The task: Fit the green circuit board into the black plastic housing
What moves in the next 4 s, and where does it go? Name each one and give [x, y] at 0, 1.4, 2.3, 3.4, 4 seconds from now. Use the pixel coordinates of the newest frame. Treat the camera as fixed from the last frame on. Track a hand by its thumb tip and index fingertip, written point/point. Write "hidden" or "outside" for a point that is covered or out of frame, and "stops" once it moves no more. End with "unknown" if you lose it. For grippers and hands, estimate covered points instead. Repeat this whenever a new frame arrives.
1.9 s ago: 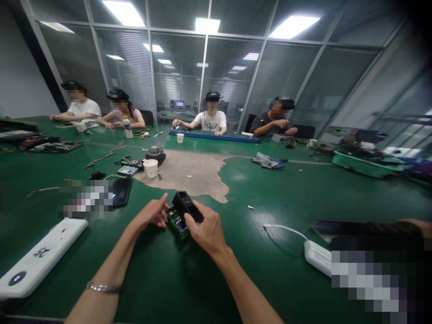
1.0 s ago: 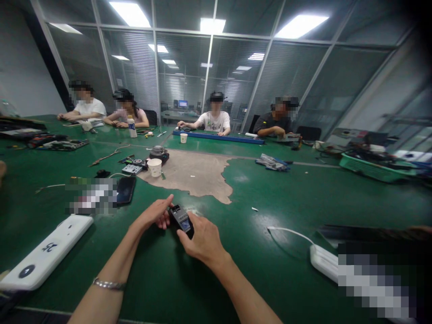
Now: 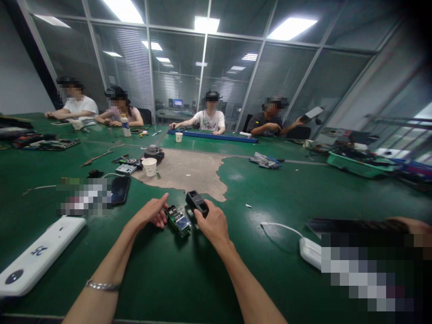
black plastic housing: [197, 203] [179, 216] [184, 206] [190, 206] [179, 215]
right hand: [199, 210]/[204, 202] [182, 226]/[183, 211] [186, 216]/[190, 200] [191, 211]/[192, 200] [182, 225]/[183, 209]

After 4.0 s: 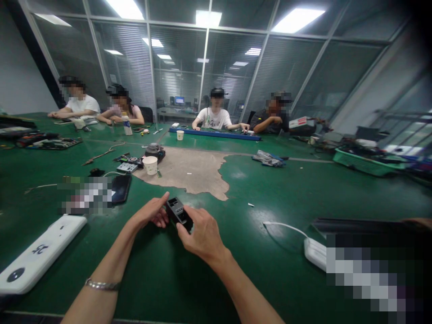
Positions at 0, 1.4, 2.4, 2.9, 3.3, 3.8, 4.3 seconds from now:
black plastic housing: [179, 214] [195, 207] [180, 211] [176, 215] [177, 219] [178, 220] [191, 202]
right hand: [182, 225]/[183, 208] [198, 216]/[201, 203] [183, 222]/[185, 215] [182, 226]/[184, 218] [179, 234]/[183, 219] [179, 231]/[184, 209] [191, 210]/[196, 194]

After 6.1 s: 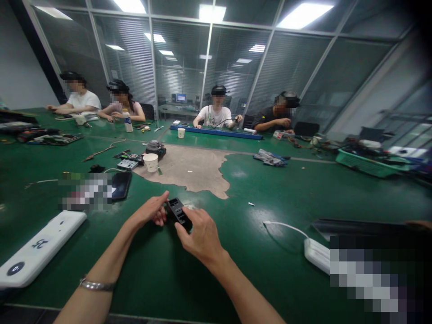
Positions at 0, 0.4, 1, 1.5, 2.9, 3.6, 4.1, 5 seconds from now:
black plastic housing: [180, 214] [180, 218] [190, 201] [199, 205] [178, 218] [195, 200] [200, 205] [179, 215]
right hand: [180, 224]/[183, 209] [177, 229]/[185, 205] [190, 213]/[196, 194] [200, 215]/[206, 198] [176, 232]/[183, 208] [196, 210]/[201, 193] [199, 214]/[207, 197] [181, 227]/[184, 208]

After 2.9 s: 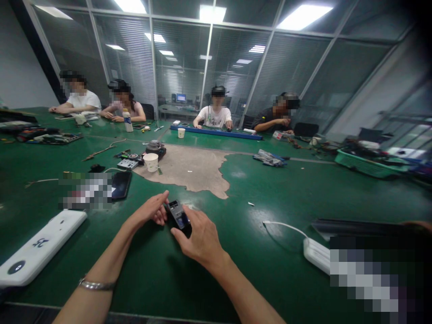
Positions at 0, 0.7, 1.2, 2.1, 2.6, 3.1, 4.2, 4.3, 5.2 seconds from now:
black plastic housing: [179, 218] [196, 200] [200, 204] [180, 214] [179, 218] [192, 200] [196, 201] [189, 203] [179, 217]
right hand: [176, 231]/[183, 207] [197, 210]/[201, 192] [199, 213]/[207, 197] [182, 226]/[184, 207] [180, 231]/[185, 208] [192, 212]/[199, 193] [197, 210]/[200, 195] [192, 213]/[195, 196] [178, 232]/[185, 209]

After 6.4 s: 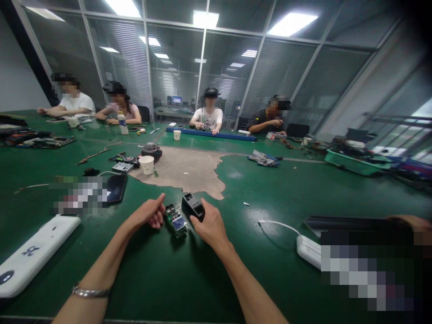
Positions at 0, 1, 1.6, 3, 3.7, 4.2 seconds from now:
black plastic housing: [193, 207] [178, 212] [175, 220] [198, 204] [197, 203] [173, 208]
left hand: [167, 197]/[166, 213] [166, 196]/[166, 212] [165, 195]/[166, 205] [166, 194]/[168, 203] [164, 193]/[167, 202] [161, 192]/[165, 199]
right hand: [194, 215]/[202, 199] [178, 222]/[183, 205] [174, 233]/[181, 214] [198, 213]/[205, 199] [199, 212]/[202, 197] [174, 219]/[177, 204]

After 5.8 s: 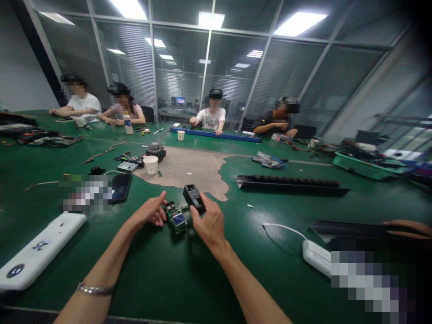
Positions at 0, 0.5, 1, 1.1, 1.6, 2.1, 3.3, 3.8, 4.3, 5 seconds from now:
black plastic housing: [194, 200] [194, 206] [192, 199] [185, 202] [174, 217] [173, 217] [192, 206] [179, 208] [174, 217] [185, 203]
right hand: [195, 207]/[200, 192] [194, 216]/[202, 198] [193, 208]/[196, 193] [188, 212]/[190, 195] [175, 229]/[176, 209] [176, 230]/[177, 209] [195, 218]/[196, 201] [182, 218]/[182, 202] [175, 229]/[178, 211] [185, 215]/[190, 196]

